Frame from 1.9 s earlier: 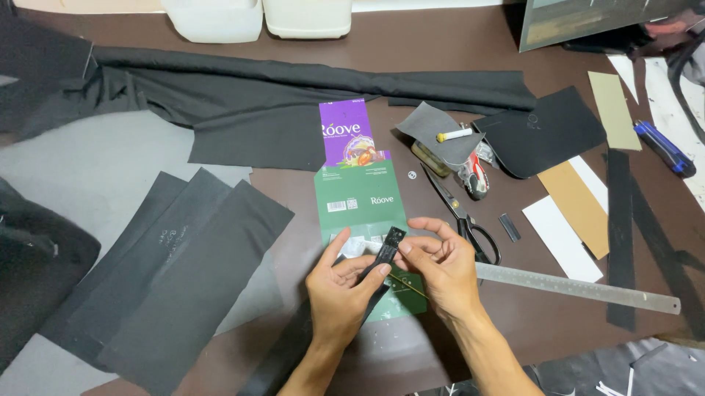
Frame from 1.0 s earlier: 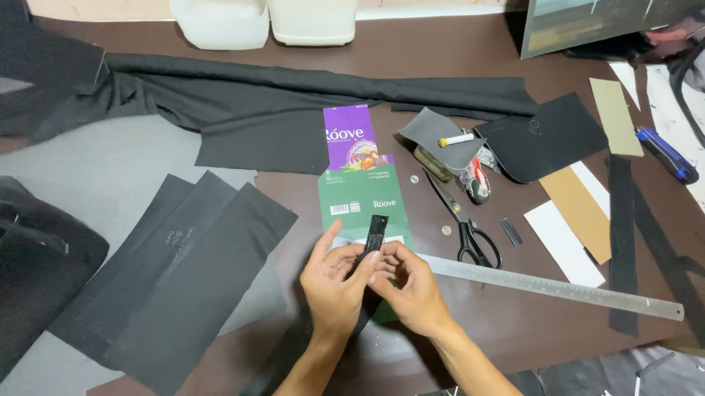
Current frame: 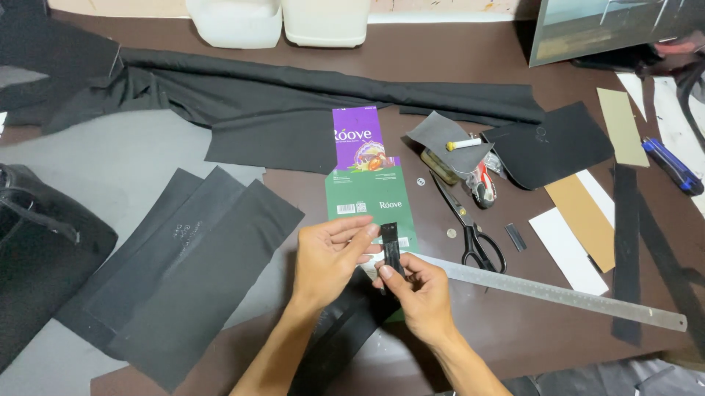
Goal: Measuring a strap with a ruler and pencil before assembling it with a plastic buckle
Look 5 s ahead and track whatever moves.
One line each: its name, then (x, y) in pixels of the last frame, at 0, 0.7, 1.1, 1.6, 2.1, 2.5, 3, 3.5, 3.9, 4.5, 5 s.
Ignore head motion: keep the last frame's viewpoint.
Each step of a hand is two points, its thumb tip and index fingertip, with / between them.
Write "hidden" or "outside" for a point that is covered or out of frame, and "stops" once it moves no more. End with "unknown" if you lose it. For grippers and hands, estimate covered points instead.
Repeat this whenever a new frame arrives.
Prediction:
left hand: (375, 230)/(375, 219) (373, 233)/(375, 228) (374, 234)/(376, 229) (374, 233)/(376, 227) (374, 233)/(379, 227) (374, 231)/(380, 228) (370, 229)/(379, 230) (370, 244)/(378, 228) (378, 247)/(381, 228) (382, 241)/(377, 220) (381, 239)/(376, 219)

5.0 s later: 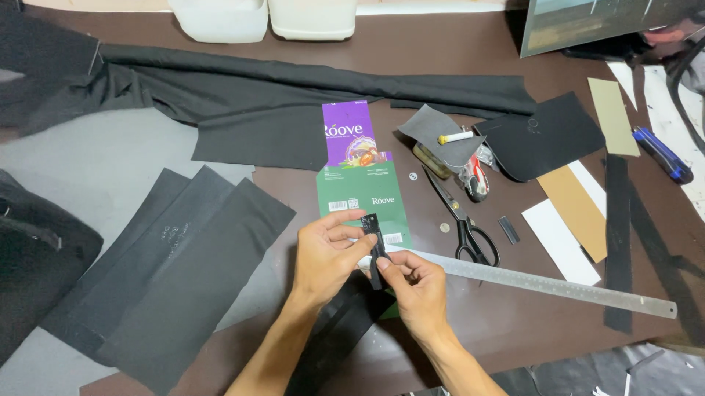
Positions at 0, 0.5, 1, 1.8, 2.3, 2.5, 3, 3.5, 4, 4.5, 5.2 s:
black zipper strip with metal slider: (376, 250) (378, 252) (378, 252) (377, 253) (378, 252) (378, 251) (380, 255) (383, 256) (384, 253) (387, 254) (389, 257)
left hand: (373, 237)/(367, 216) (378, 242)/(372, 220) (378, 243)/(373, 222) (376, 246)/(369, 221) (378, 245)/(371, 222) (377, 244)/(371, 222) (381, 247)/(375, 223) (385, 250)/(378, 227) (385, 248)/(380, 225) (386, 248)/(384, 226) (389, 252)/(386, 226)
right hand: (380, 261)/(375, 270) (383, 261)/(378, 271) (382, 261)/(380, 274) (387, 264)/(387, 264) (390, 261)/(387, 270) (390, 261)/(386, 271) (391, 261)/(388, 272) (394, 261)/(392, 275) (398, 259)/(394, 267) (400, 258)/(395, 262) (400, 257)/(399, 269)

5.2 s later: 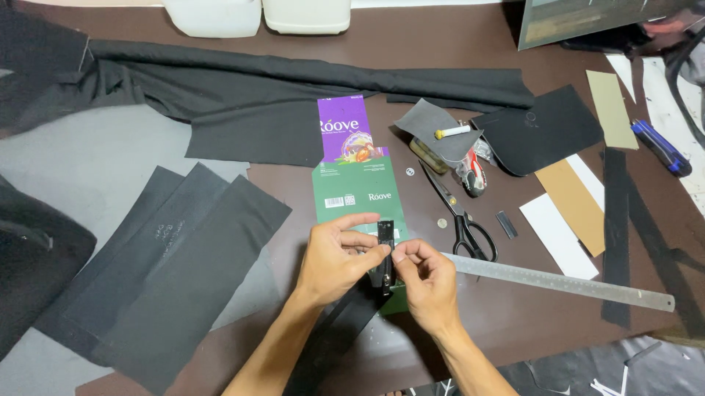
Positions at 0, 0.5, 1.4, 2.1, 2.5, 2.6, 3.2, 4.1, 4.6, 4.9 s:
black zipper strip with metal slider: (386, 253) (394, 251) (410, 248) (414, 249) (416, 250) (416, 250) (418, 252) (416, 250) (408, 247) (408, 248)
left hand: (385, 248)/(383, 222) (391, 245)/(385, 210) (406, 261)/(404, 252) (408, 260)/(410, 258) (408, 263)/(410, 259) (408, 262)/(411, 258) (410, 263)/(410, 258) (407, 264)/(407, 260) stops
right hand: (397, 253)/(395, 265) (406, 247)/(403, 258) (426, 245)/(420, 246) (425, 249)/(417, 249) (412, 254)/(410, 246) (410, 254)/(408, 246) (417, 259)/(406, 246) (419, 249)/(413, 243) (422, 249)/(417, 237) (415, 250)/(411, 246)

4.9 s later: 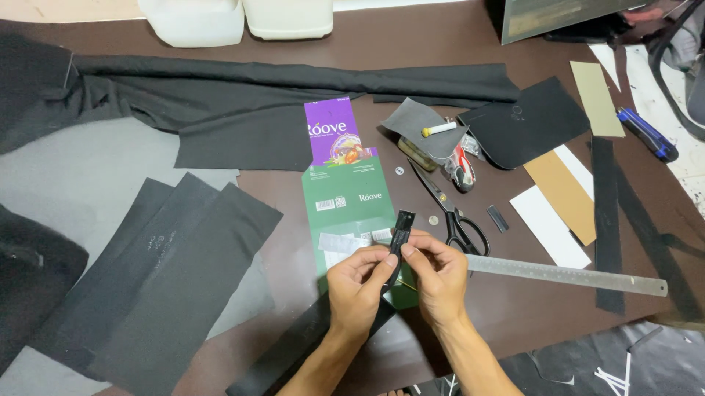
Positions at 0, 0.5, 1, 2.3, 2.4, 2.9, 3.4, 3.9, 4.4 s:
black zipper strip with metal slider: (398, 246) (397, 247) (392, 248) (394, 255) (396, 256) (398, 258) (396, 258) (401, 259) (419, 253)
left hand: (393, 259)/(393, 257) (391, 257)/(382, 234) (387, 253)/(376, 231) (392, 253)/(381, 233) (392, 255)/(383, 234) (394, 255)/(385, 238) (395, 257)/(384, 237) (407, 276)/(396, 242) (398, 302)/(352, 243)
right hand: (405, 248)/(400, 244) (404, 248)/(401, 253) (405, 252)/(399, 252) (406, 251)/(404, 249) (404, 248)/(401, 250) (409, 246)/(409, 260) (403, 254)/(400, 254) (414, 250)/(413, 255) (439, 240)/(450, 229)

